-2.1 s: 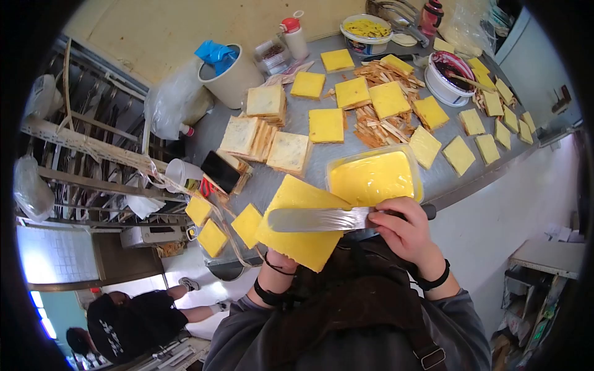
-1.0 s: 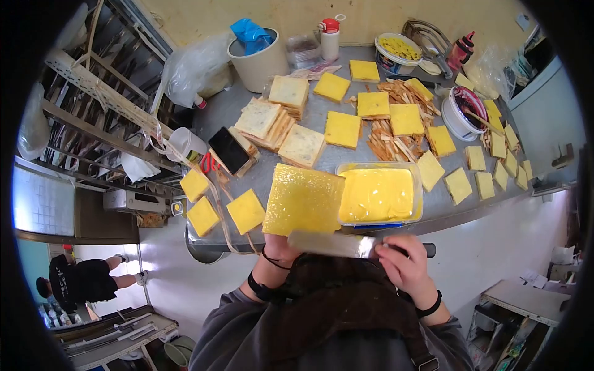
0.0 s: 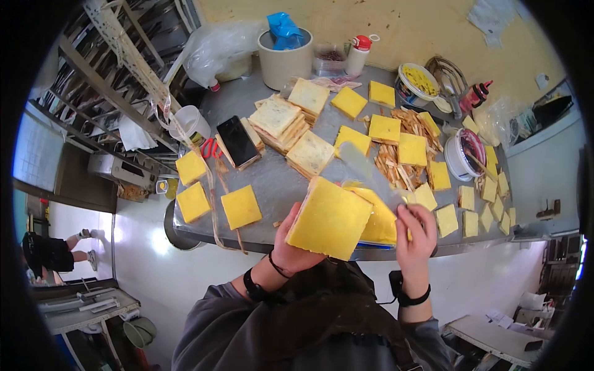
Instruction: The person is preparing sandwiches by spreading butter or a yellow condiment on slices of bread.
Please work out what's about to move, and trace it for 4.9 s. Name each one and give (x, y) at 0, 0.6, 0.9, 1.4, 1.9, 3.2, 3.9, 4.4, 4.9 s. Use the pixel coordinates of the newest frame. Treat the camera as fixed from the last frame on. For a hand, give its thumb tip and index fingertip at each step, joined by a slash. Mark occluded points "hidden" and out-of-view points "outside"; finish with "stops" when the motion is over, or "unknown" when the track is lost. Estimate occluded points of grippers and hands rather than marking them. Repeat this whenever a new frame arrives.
metal spreading spatula with black handle: (382, 189) (402, 180) (407, 193) (419, 205) (440, 214) (429, 230) (415, 245) (396, 238) (393, 236)
sandwich fully coated in yellow spread: (329, 219) (324, 217) (268, 198) (278, 189) stops
white bread sandwich with dark specks: (311, 153) (311, 153) (311, 153) (311, 153) (311, 154) (295, 240) (311, 230) (300, 232) (293, 235)
left hand: (299, 201)/(335, 190) (289, 202)/(319, 193) (245, 197)/(263, 185) (243, 201)/(261, 198) (309, 164)/(291, 157) (274, 246)/(285, 223) (292, 235)/(303, 212) (279, 237)/(290, 215) (274, 244)/(285, 219)
right hand: (396, 221)/(399, 209) (414, 210)/(416, 199) (418, 225)/(418, 216) (428, 233)/(428, 225) (445, 244)/(445, 237) (436, 232)/(433, 228) (420, 252)/(420, 251) (406, 244)/(407, 245) (400, 234)/(395, 238)

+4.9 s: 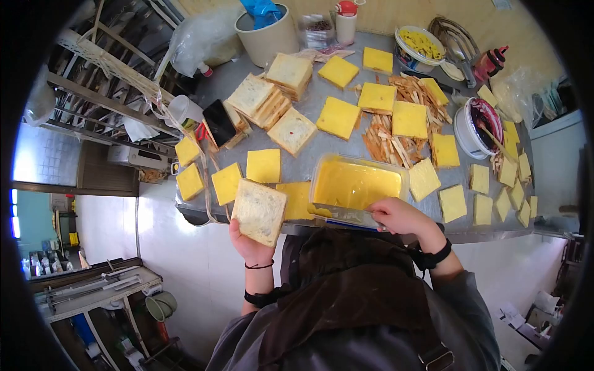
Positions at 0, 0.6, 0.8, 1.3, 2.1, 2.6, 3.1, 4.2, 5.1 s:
metal spreading spatula with black handle: (367, 219) (394, 189) (398, 191) (414, 203) (412, 195) (396, 219) (396, 204) (402, 213) (360, 205)
white bread sandwich with dark specks: (258, 212) (315, 216) (331, 218) (317, 221) (303, 243) (294, 224) (294, 225) (266, 213) (287, 190)
left hand: (234, 220)/(249, 197) (274, 208)/(300, 190) (285, 202)/(316, 190) (269, 207)/(302, 187) (257, 239)/(286, 209) (249, 219)/(272, 192) (247, 220)/(269, 193) (217, 213)/(243, 180) (239, 213)/(263, 170)
right hand: (375, 217)/(371, 221) (415, 202)/(405, 193) (417, 204)/(407, 193) (436, 217)/(430, 203) (436, 211)/(428, 196) (418, 231)/(408, 219) (415, 217)/(405, 204) (425, 227)/(418, 213) (380, 225)/(376, 208)

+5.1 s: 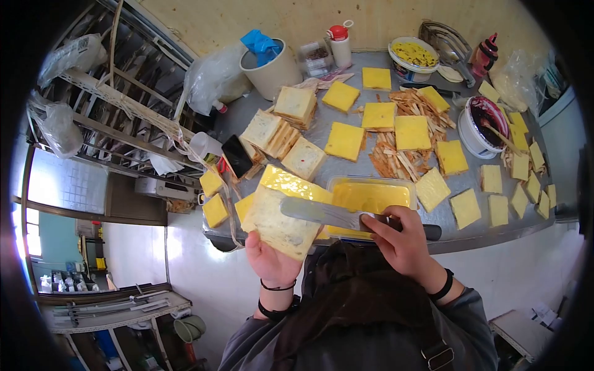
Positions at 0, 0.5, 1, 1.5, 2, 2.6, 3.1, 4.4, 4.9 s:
metal spreading spatula with black handle: (355, 220) (366, 218) (385, 215) (388, 196) (370, 204) (374, 232) (377, 227) (391, 212) (372, 223)
white bread sandwich with dark specks: (287, 211) (282, 210) (254, 216) (252, 221) (255, 217) (251, 219) (251, 222) (286, 213) (278, 206)
left hand: (249, 232)/(269, 196) (248, 236)/(265, 198) (230, 245)/(241, 209) (225, 250)/(237, 217) (229, 244)/(241, 213) (225, 247)/(237, 216) (219, 251)/(231, 218) (250, 236)/(267, 206) (234, 229)/(256, 194)
right hand: (377, 237)/(367, 221) (385, 239)/(377, 220) (400, 229)/(392, 214) (397, 204)/(390, 194) (370, 210)/(370, 208) (376, 232)/(374, 231) (385, 226)/(379, 225) (415, 222)/(404, 211) (389, 237)/(381, 223)

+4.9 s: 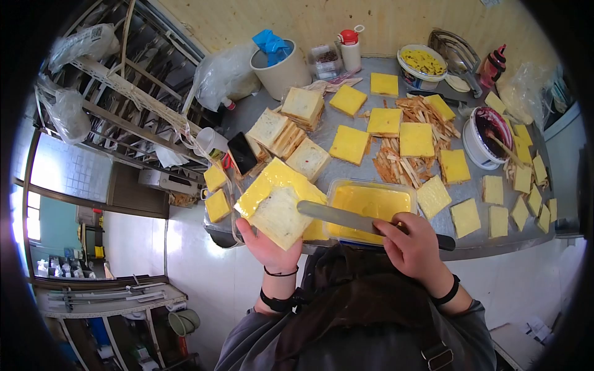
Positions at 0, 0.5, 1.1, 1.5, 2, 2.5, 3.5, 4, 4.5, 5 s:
metal spreading spatula with black handle: (371, 224) (343, 241) (337, 248) (343, 231) (350, 227) (383, 188) (401, 149) (380, 181) (353, 208) (387, 164)
white bread sandwich with dark specks: (280, 203) (273, 198) (263, 190) (265, 189) (275, 191) (297, 212) (334, 209) (272, 201) (270, 196) (321, 189)
left hand: (235, 223)/(259, 190) (233, 221)/(255, 188) (225, 220)/(241, 180) (227, 221)/(242, 180) (232, 218)/(249, 180) (243, 220)/(278, 188) (294, 208)/(320, 183) (245, 216)/(259, 187) (241, 210)/(257, 180) (280, 201)/(298, 173)
right hand: (387, 239)/(380, 225) (366, 255)/(355, 239) (359, 260)/(346, 246) (362, 248)/(352, 230) (370, 241)/(357, 227) (404, 201)/(388, 184) (370, 189)/(391, 156) (398, 214)/(392, 188) (374, 229)/(370, 201) (363, 199)/(373, 176)

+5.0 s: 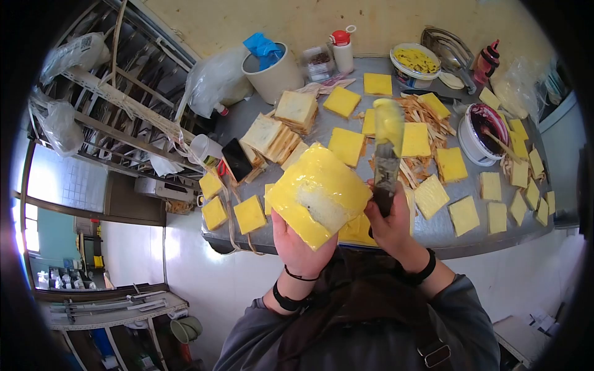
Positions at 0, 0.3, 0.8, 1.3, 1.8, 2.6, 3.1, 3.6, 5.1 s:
metal spreading spatula with black handle: (385, 169) (389, 156) (358, 184) (345, 210) (371, 214) (378, 217) (388, 210) (378, 213) (376, 229)
white bread sandwich with dark specks: (318, 196) (322, 202) (308, 197) (305, 193) (283, 194) hidden hidden (314, 204) (281, 219)
left hand: (277, 210)/(295, 181) (286, 207)/(314, 181) (277, 210)/(299, 181) (276, 209)/(292, 185) (258, 212)/(269, 185) unknown
right hand: (362, 206)/(371, 182) (386, 192)/(386, 175) (366, 210)/(365, 199) (355, 225)/(359, 210) (388, 229)/(390, 212) (399, 229)/(403, 215) (405, 224)/(413, 203) (391, 226)/(393, 206) (395, 244)/(395, 225)

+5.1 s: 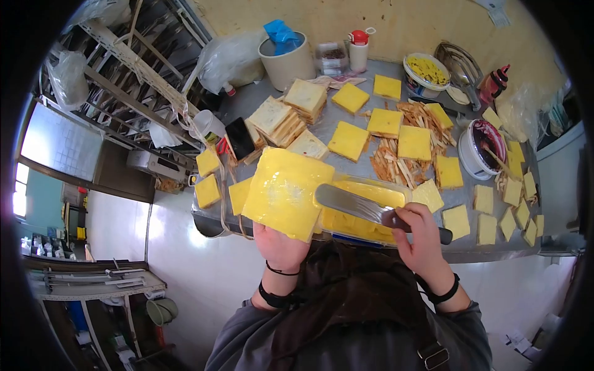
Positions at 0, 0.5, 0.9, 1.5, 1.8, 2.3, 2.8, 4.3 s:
metal spreading spatula with black handle: (381, 214) (405, 232) (407, 217) (383, 223) (367, 256) (361, 258) (380, 226) (445, 212)
white bread sandwich with dark specks: (288, 193) (321, 219) (342, 251) (327, 223) (324, 214) (325, 201) (343, 202) (336, 216)
left hand: (258, 205)/(275, 179) (281, 208)/(314, 191) (305, 219)/(340, 219) (291, 217)/(321, 198) (293, 215)/(323, 196) (299, 212)/(319, 192) (309, 198)/(339, 181) (304, 196)/(339, 190)
right hand: (397, 232)/(400, 212) (423, 238)/(422, 223) (424, 223)/(421, 208) (399, 243)/(400, 227) (389, 266)/(388, 249) (374, 271)/(375, 255) (391, 243)/(397, 225) (456, 236)/(458, 222)

